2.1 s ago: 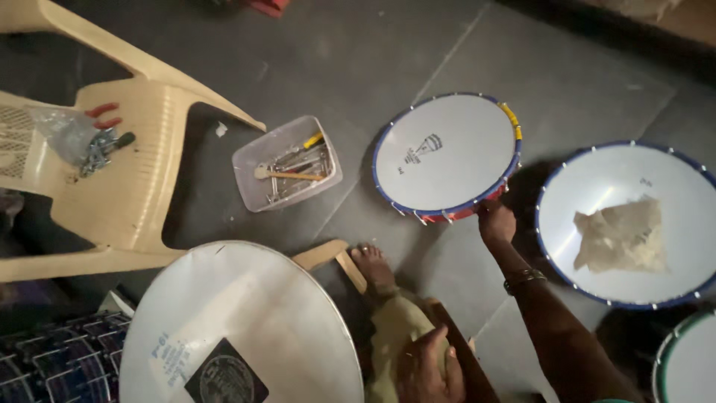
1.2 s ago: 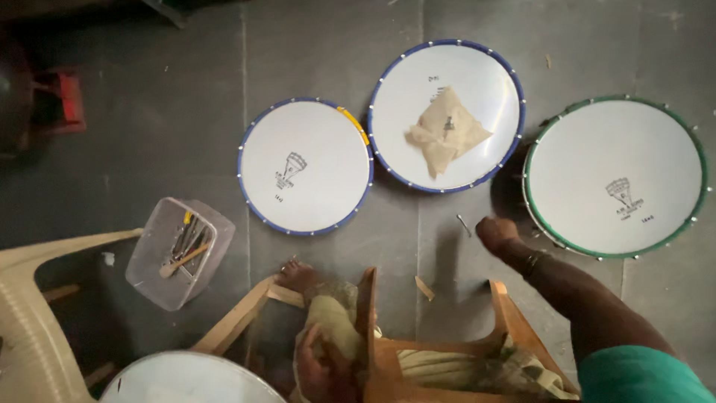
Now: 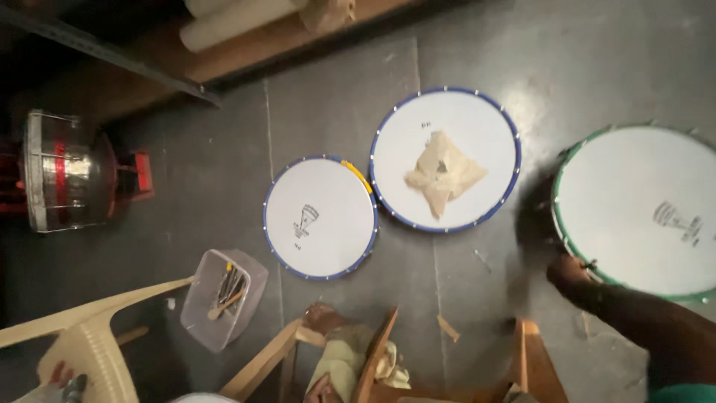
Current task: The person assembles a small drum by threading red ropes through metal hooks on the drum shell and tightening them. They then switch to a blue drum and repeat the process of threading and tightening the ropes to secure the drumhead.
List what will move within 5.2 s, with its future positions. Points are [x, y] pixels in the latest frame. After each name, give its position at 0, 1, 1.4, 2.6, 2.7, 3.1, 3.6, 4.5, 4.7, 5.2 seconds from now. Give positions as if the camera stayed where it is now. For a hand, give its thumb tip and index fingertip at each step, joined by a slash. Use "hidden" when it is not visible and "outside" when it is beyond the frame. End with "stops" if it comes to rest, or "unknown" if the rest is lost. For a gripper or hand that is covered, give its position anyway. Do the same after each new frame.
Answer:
green-rimmed navy drum with red ropes: [640, 213] [519, 284] [501, 201] outside outside outside outside outside outside outside
metal open-end wrench: [588, 265] [631, 327] hidden hidden outside hidden hidden hidden outside outside
left hand: [320, 357]/[320, 350] outside outside outside outside outside outside outside outside outside
right hand: [562, 274]/[561, 267] [557, 363]/[538, 350] [488, 394]/[469, 392] outside outside outside outside outside outside outside

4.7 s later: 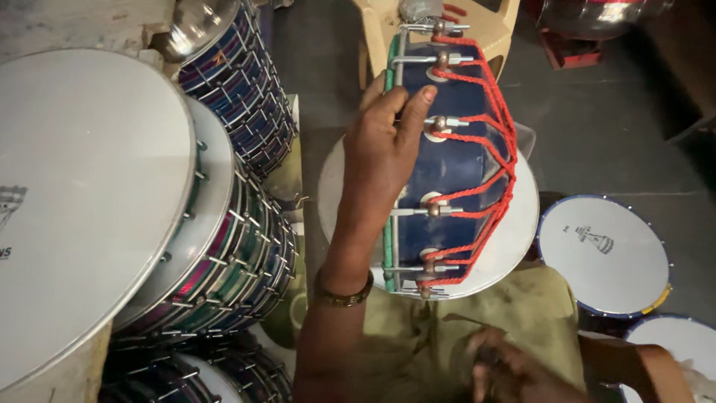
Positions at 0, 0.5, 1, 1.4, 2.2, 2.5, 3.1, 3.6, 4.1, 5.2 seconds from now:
metal open-end wrench: [492, 358] [524, 255] [495, 251] [502, 255] [520, 262] [509, 250] [515, 241] [495, 208] [493, 242] [502, 240]
left hand: [429, 90]/[411, 119] [446, 101]/[423, 132] [448, 100]/[421, 135] [451, 99]/[429, 129] [454, 101]/[432, 135] [455, 98]/[436, 129] [449, 97]/[431, 131] [462, 96]/[443, 121] [460, 100]/[439, 129] [469, 103]/[447, 128]
right hand: [477, 374]/[467, 353] [590, 295]/[610, 275] [509, 287]/[511, 271] [510, 195]/[522, 185] [531, 312]/[537, 301] [523, 304]/[507, 284] [539, 257]/[542, 252] [524, 195]/[547, 180] [506, 279]/[513, 271] [510, 266]/[518, 277]

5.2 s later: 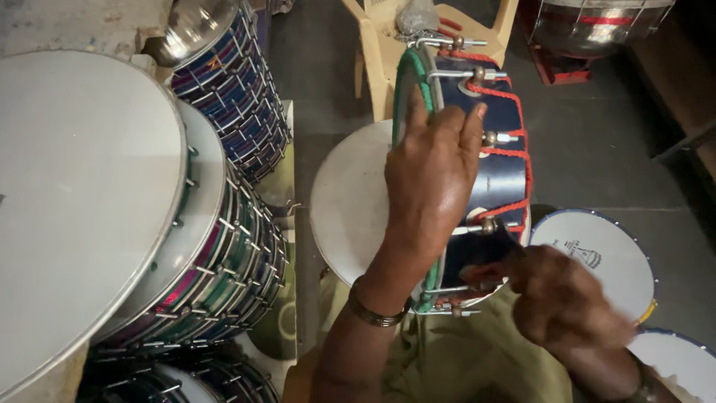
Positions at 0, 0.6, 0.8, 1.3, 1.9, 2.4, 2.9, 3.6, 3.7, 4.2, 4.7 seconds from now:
green-rimmed navy drum with red ropes: [470, 177] [464, 171] [465, 173] [459, 180] [459, 189] [455, 184] [450, 174] [460, 167] [453, 163] [436, 172] [449, 183]
metal open-end wrench: [515, 243] [523, 233] [505, 236] [499, 256] [549, 230] [516, 229] [512, 200] [507, 208] [500, 196] [492, 201] [560, 224]
left hand: [483, 111]/[459, 134] [462, 96]/[444, 121] [469, 100]/[447, 123] [453, 143]/[436, 164] [469, 170]/[448, 187] [465, 169]/[445, 187] [466, 168]/[446, 182] [457, 159]/[442, 153] [452, 171]/[409, 119] [422, 217]/[403, 157] [412, 196]/[407, 179]
right hand: [523, 268]/[531, 278] [565, 264]/[581, 263] [544, 265]/[555, 263] [560, 269]/[566, 259] [598, 270]/[640, 274] [536, 274]/[555, 269] [558, 201]/[572, 194] [549, 220]/[537, 209] [545, 226]/[576, 224] [533, 214]/[535, 218] [569, 186]/[571, 169]

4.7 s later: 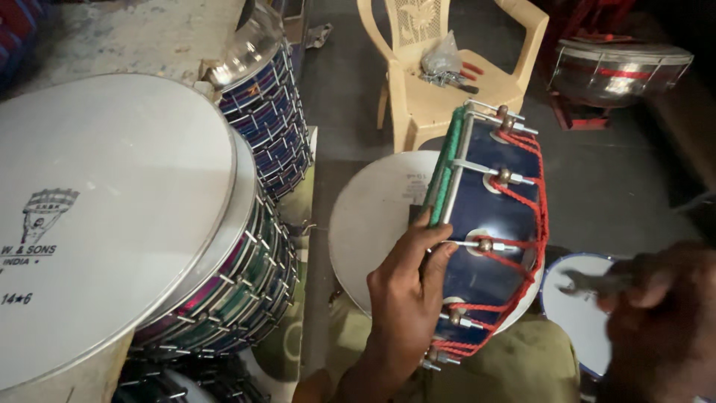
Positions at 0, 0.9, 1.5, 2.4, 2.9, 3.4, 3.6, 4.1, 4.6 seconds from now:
left hand: [448, 242]/[444, 226] [453, 239]/[442, 225] [451, 237]/[433, 218] [450, 239]/[430, 210] [451, 245]/[433, 215] [450, 246]/[424, 218] [448, 246]/[424, 215] [458, 239]/[434, 207] [451, 232]/[429, 199]
right hand: [609, 247]/[610, 230] [501, 305]/[506, 268] [516, 251]/[510, 229] [516, 263]/[521, 248] [510, 253]/[504, 237] [500, 244]/[506, 224] [493, 250]/[495, 230] [503, 224]/[499, 215] [499, 236]/[502, 213]

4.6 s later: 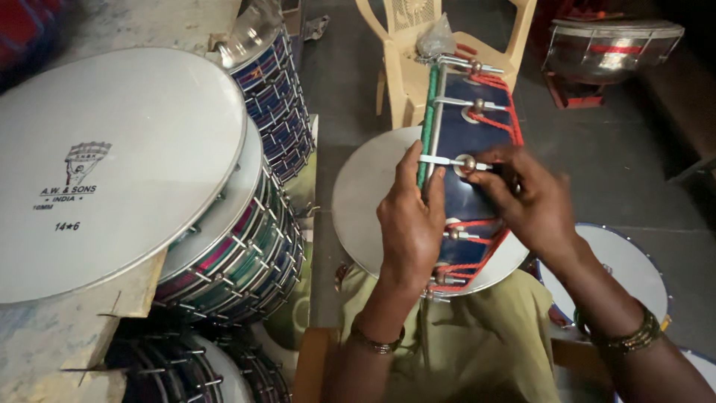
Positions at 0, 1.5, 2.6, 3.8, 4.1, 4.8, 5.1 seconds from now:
metal open-end wrench: hidden hidden hidden [557, 158] [529, 156] [508, 141] [534, 126]
left hand: [436, 172]/[417, 144] [439, 147]/[416, 114] [440, 119]/[412, 96] [434, 136]/[431, 97] [434, 144]/[440, 111] [449, 155]/[456, 115] [445, 158]/[451, 117]
right hand: [478, 174]/[481, 156] [476, 177]/[472, 165] [497, 165]/[502, 140] [588, 109]/[583, 107] [600, 147]/[596, 149] [538, 81]/[537, 90] [600, 69]/[588, 83]

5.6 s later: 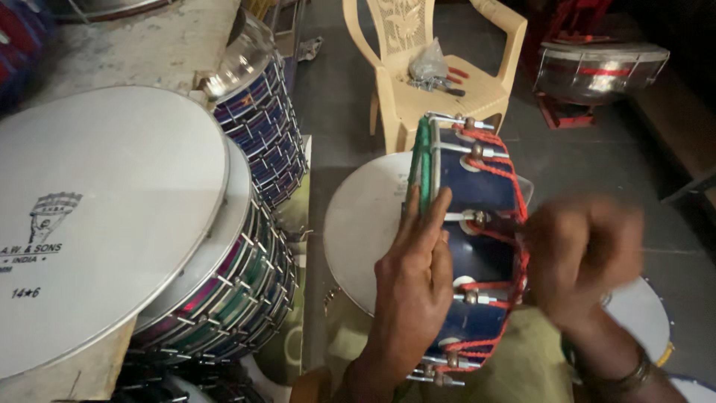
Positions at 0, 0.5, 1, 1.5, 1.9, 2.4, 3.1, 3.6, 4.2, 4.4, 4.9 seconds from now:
green-rimmed navy drum with red ropes: [470, 246] [470, 246] [469, 248] [470, 254] [469, 248] [464, 250] [453, 248] [461, 250] [457, 258] [457, 261] [452, 252]
metal open-end wrench: [509, 226] [538, 200] [502, 223] hidden hidden hidden hidden hidden hidden hidden hidden
left hand: [438, 235]/[442, 185] [432, 235]/[432, 189] [437, 235]/[438, 187] [431, 237]/[433, 190] [438, 239]/[438, 191] [434, 242]/[434, 194] [444, 166]/[449, 122] [437, 188]/[444, 144] [434, 221]/[395, 153] [433, 208]/[397, 149] [407, 215]/[423, 180]
right hand: [568, 215]/[576, 215] [626, 141]/[623, 157] [554, 163]/[552, 171] [525, 196]/[524, 183] [487, 230]/[481, 210] [486, 232]/[484, 211] [478, 251]/[464, 227] [481, 195]/[481, 181] [481, 217]/[479, 198] [482, 227]/[476, 204] [489, 220]/[483, 191]

